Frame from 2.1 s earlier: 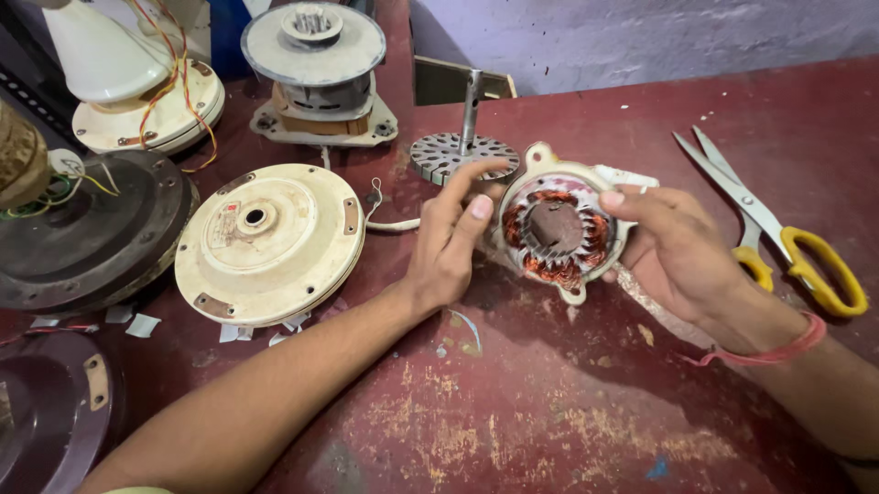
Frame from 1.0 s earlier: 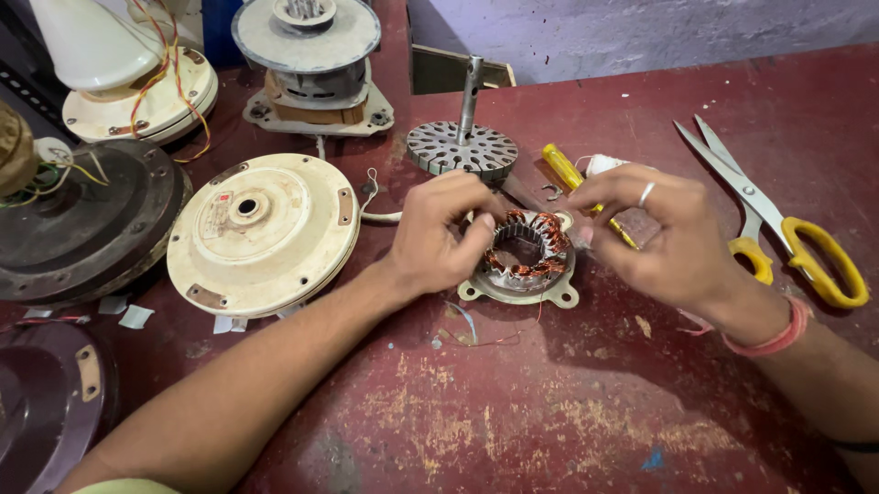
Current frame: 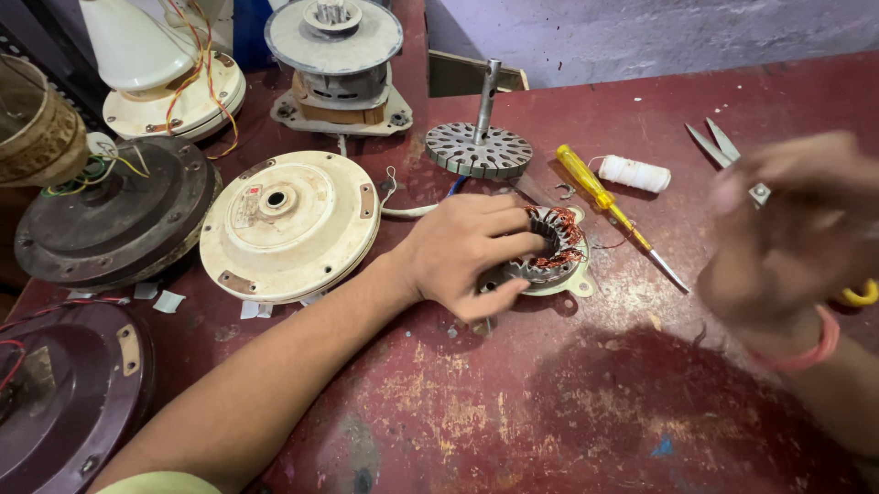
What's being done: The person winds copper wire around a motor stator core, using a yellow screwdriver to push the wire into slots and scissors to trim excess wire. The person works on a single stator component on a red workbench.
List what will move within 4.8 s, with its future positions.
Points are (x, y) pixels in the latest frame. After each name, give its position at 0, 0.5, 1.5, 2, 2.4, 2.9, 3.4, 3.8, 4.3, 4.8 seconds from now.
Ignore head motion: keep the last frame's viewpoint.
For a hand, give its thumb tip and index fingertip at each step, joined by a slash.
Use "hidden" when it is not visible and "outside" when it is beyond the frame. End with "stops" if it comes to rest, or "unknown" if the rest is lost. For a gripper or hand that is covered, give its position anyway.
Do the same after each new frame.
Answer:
motor stator with copper windings: (540, 251) (546, 247) (547, 232) (545, 250) (546, 250) (545, 260) (553, 267) stops
left hand: (515, 287)/(529, 250) (537, 263)/(551, 242) (526, 217)/(526, 192) (524, 222)/(528, 185) (544, 236)/(565, 177) (548, 234)/(553, 210) (543, 235)/(531, 224) (551, 234)/(555, 208) (546, 239)/(554, 202) (546, 236)/(555, 215)
right hand: (726, 184)/(751, 171) (548, 273)/(551, 257) (605, 240)/(585, 211) (600, 209)/(590, 203) (573, 230)/(586, 216) (565, 245)/(566, 205) (563, 222)/(555, 212) (575, 234)/(569, 209) (563, 238)/(565, 209) (559, 231)/(579, 221)

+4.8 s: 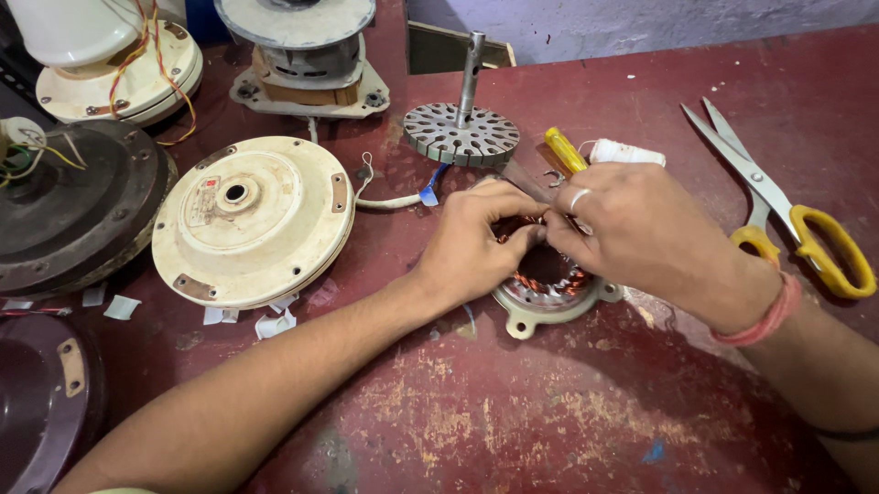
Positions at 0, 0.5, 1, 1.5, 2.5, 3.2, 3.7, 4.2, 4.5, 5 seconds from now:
left hand: (534, 231)/(544, 208) (523, 235)/(526, 214) (535, 242)/(522, 217) (545, 227)/(511, 151) (538, 236)/(529, 212) (534, 229)/(522, 226) (532, 234)/(527, 217) (520, 216)/(523, 196) (525, 213)/(520, 204) (534, 228)/(533, 220)
right hand: (548, 226)/(570, 215) (555, 236)/(552, 215) (564, 242)/(564, 215) (550, 228)/(544, 214) (559, 232)/(553, 205) (558, 227)/(554, 207) (558, 224)/(551, 204) (554, 226)/(550, 206) (548, 219)/(546, 216) (556, 235)/(551, 210)

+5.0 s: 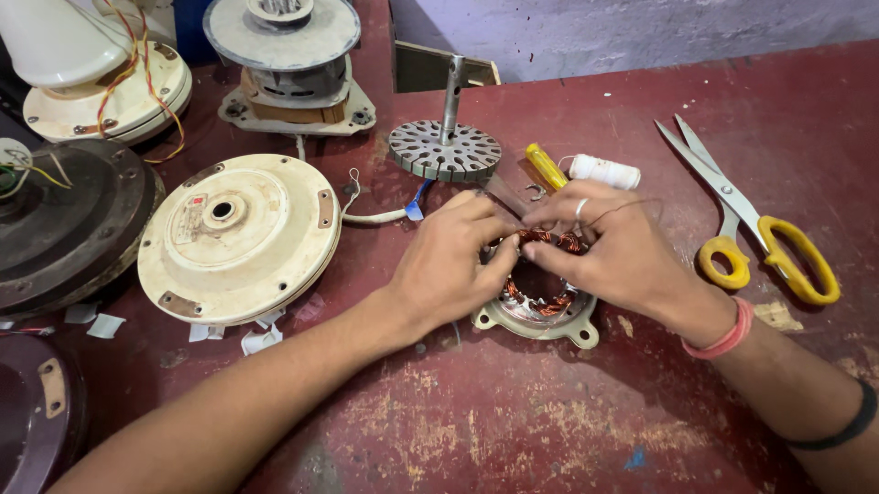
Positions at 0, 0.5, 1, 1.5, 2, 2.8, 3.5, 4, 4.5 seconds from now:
motor stator with copper windings: (537, 283) (539, 285) (539, 283) (539, 280) (530, 270) (525, 271) stops
yellow screwdriver: (558, 180) (558, 180) (558, 180) (558, 180) (558, 180) (661, 125) (678, 200) (682, 154) (651, 255)
left hand: (512, 242)/(512, 233) (513, 238)/(504, 233) (517, 239)/(518, 232) (508, 234)/(522, 214) (493, 233)/(506, 195) (505, 245)/(525, 211) (514, 232)/(512, 206) (508, 227)/(510, 208) (511, 222)/(508, 208)
right hand: (535, 248)/(529, 224) (530, 243)/(530, 233) (566, 241)/(569, 238) (566, 237)/(566, 246) (600, 223)/(612, 213) (628, 162)/(632, 154) (662, 166)/(656, 186) (643, 155)/(629, 140) (578, 223)/(577, 218)

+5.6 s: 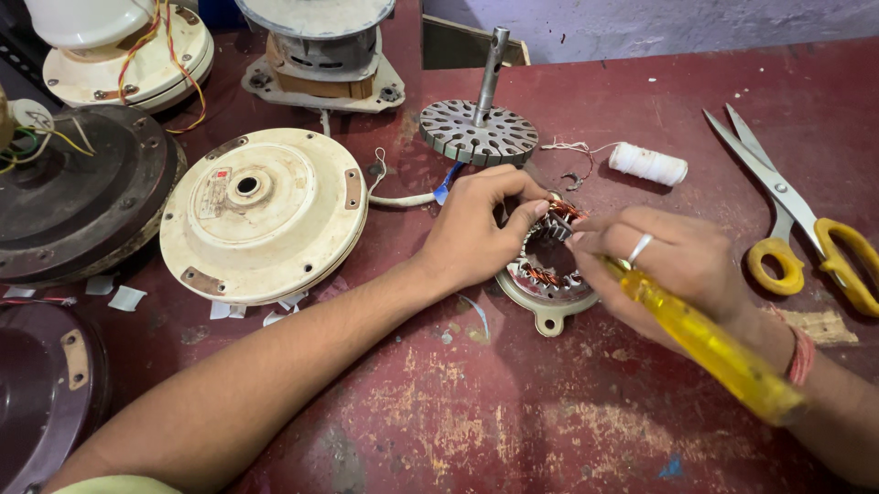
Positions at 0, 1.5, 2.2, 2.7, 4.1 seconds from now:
yellow screwdriver: (659, 305) (576, 243) (567, 245) (606, 175) (593, 183)
left hand: (541, 207)/(539, 202) (547, 187)/(533, 202) (520, 169)/(537, 189) (530, 174)/(536, 183) (547, 198)/(531, 208)
right hand: (577, 254)/(589, 252) (568, 228)/(570, 199) (556, 223)/(563, 205) (570, 194)/(570, 203) (561, 203)/(558, 197)

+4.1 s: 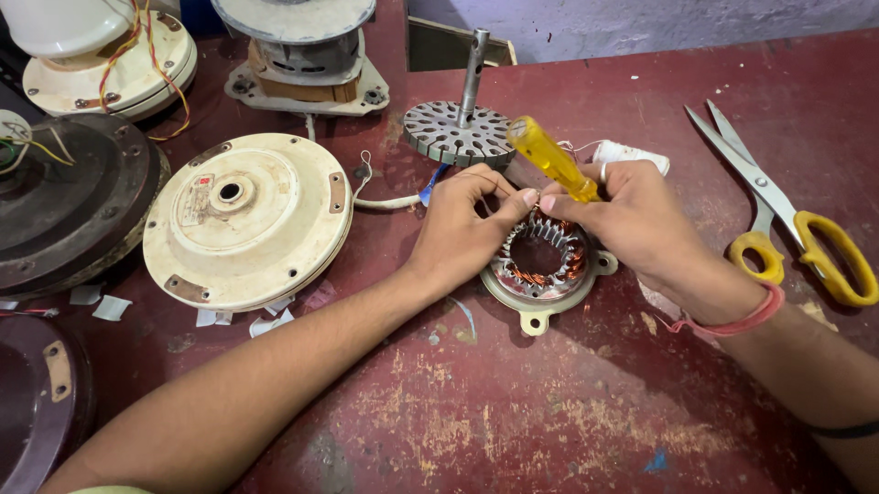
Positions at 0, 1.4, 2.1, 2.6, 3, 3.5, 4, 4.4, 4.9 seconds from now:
yellow screwdriver: (577, 182) (561, 196) (540, 194) (571, 178) (566, 214) (579, 200) (564, 216) (562, 210) (574, 210)
left hand: (531, 198)/(516, 208) (525, 222)/(522, 198) (525, 219)/(535, 200) (534, 222)/(537, 208) (529, 227)/(543, 201) (525, 225)/(541, 205) (528, 227)/(535, 207) (527, 220)/(541, 196) (524, 221)/(528, 198)
right hand: (546, 202)/(543, 197) (552, 212)/(549, 201) (535, 214)/(567, 216) (562, 204)/(557, 210) (563, 232)/(566, 200) (566, 219)/(561, 214) (561, 230)/(576, 221) (569, 231)/(571, 236) (565, 233)/(566, 222)

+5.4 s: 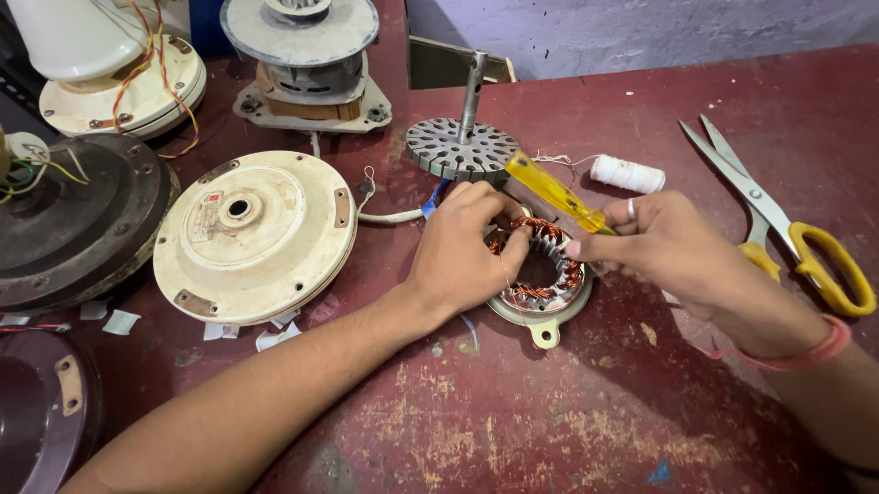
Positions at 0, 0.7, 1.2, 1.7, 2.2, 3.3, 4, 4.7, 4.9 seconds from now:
yellow screwdriver: (586, 217) (796, 108) (737, 123) (670, 161) (571, 233) (561, 235) (633, 185) (556, 247) (554, 247)
left hand: (525, 231)/(513, 221) (518, 199)/(504, 215) (449, 103)/(459, 131) (434, 75)/(444, 105) (420, 182)/(458, 153) (517, 222)/(524, 209) (521, 263)/(537, 193) (481, 178)/(500, 195) (482, 178)/(501, 197)
right hand: (580, 253)/(586, 253) (756, 117)/(780, 145) (692, 147)/(696, 159) (628, 184)/(637, 199) (557, 239)/(555, 210) (564, 241)/(554, 215) (588, 199)/(587, 204) (539, 233)/(553, 220) (545, 236)/(557, 222)

